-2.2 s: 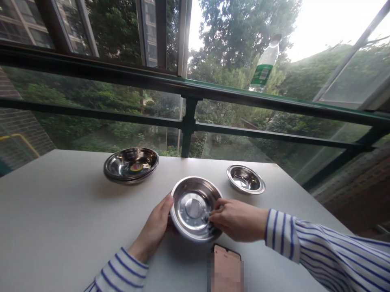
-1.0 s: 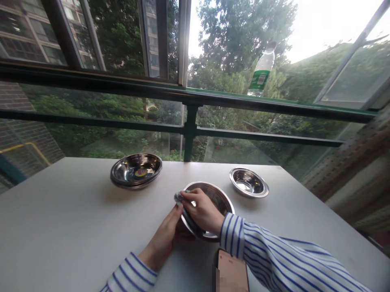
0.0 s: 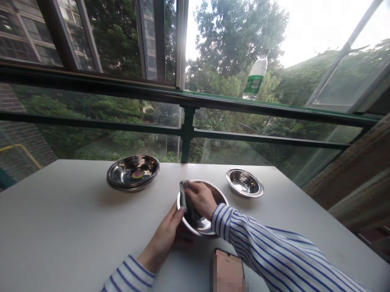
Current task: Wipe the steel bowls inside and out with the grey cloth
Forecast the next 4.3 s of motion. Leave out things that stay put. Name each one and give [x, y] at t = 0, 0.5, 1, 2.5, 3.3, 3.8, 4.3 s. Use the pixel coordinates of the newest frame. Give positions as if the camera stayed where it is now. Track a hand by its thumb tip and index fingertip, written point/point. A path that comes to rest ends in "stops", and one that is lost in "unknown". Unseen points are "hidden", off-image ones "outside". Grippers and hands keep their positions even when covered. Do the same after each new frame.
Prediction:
grey cloth: [188, 204] [189, 198] [199, 195] [192, 196] [201, 191] [213, 196] [198, 241]
right hand: [186, 190]/[182, 183] [188, 186]/[184, 184] [195, 186]/[195, 181] [191, 193]/[185, 191] [201, 196]/[198, 195] [212, 197]/[213, 201] [196, 232]/[188, 235]

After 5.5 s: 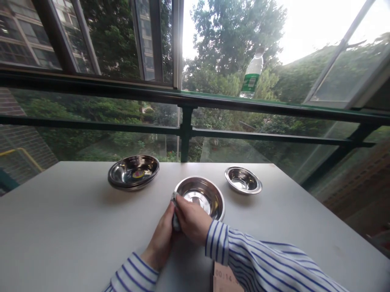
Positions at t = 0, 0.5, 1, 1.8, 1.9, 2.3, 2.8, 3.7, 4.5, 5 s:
steel bowl: [199, 202] [199, 202] [197, 201] [196, 197] [197, 196] [193, 198] [198, 202] [192, 197] [195, 196] [197, 192]
grey cloth: [176, 213] [183, 210] [199, 213] [172, 205] [174, 210] [201, 229] [202, 179] [217, 211] [245, 229] [247, 233]
left hand: [176, 202]/[183, 198] [181, 204]/[184, 196] [180, 203]/[181, 194] [172, 204]/[184, 198] [170, 203]/[180, 199] [179, 202]/[179, 193] [180, 203]/[179, 193] [175, 198]/[181, 196] [178, 201]/[179, 193] [178, 196]/[176, 189]
right hand: [178, 209]/[172, 203] [180, 210]/[178, 209] [194, 216]/[195, 212] [173, 203]/[169, 202] [177, 209]/[171, 209] [203, 225]/[190, 219] [206, 182]/[195, 178] [210, 200]/[200, 194] [239, 214]/[230, 208] [246, 217]/[236, 207]

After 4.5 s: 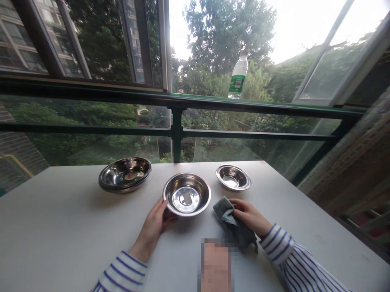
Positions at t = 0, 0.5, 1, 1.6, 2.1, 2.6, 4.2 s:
steel bowl: [187, 195] [190, 192] [192, 190] stops
small steel bowl: [233, 178] [233, 178] [233, 178] [233, 178] [230, 179] [231, 177] [195, 183]
left hand: [169, 201]/[171, 193] [170, 196]/[168, 190] [176, 194]/[178, 189] [186, 172]/[185, 171] [218, 168]/[215, 165] [220, 170]/[216, 168] [183, 177]/[181, 175]

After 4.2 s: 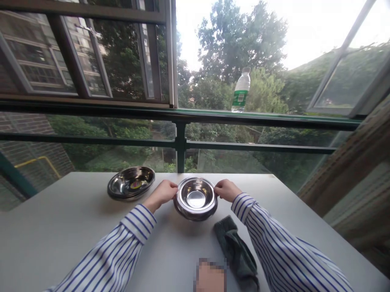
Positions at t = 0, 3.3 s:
left hand: [184, 189]/[183, 187] [183, 197]/[182, 196]

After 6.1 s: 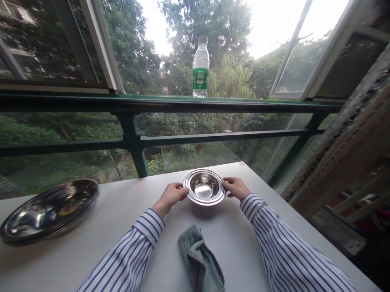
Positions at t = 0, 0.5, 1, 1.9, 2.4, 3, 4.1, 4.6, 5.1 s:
steel bowl with yellow sticker: [51, 210] [51, 210] [51, 210] [51, 210] [51, 210] [51, 210] [64, 211] [56, 212] [68, 208]

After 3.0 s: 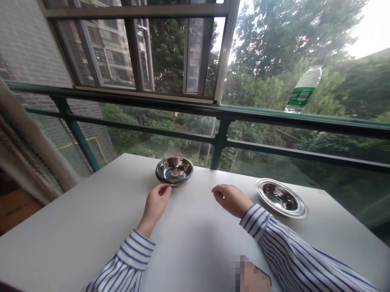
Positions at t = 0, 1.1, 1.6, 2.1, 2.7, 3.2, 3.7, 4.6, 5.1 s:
steel bowl with yellow sticker: [174, 170] [175, 171] [175, 170] [176, 170] [176, 170] [171, 164] [170, 161] [188, 169] [204, 177]
left hand: [171, 187]/[171, 187] [160, 181]/[162, 175] [161, 181]/[161, 174] [162, 179]/[161, 173] [164, 179]/[161, 172] [158, 177]/[157, 171] [155, 177]/[148, 170] [169, 182]/[169, 177] [183, 189]/[181, 181]
right hand: [217, 194]/[211, 196] [191, 171]/[193, 170] unknown

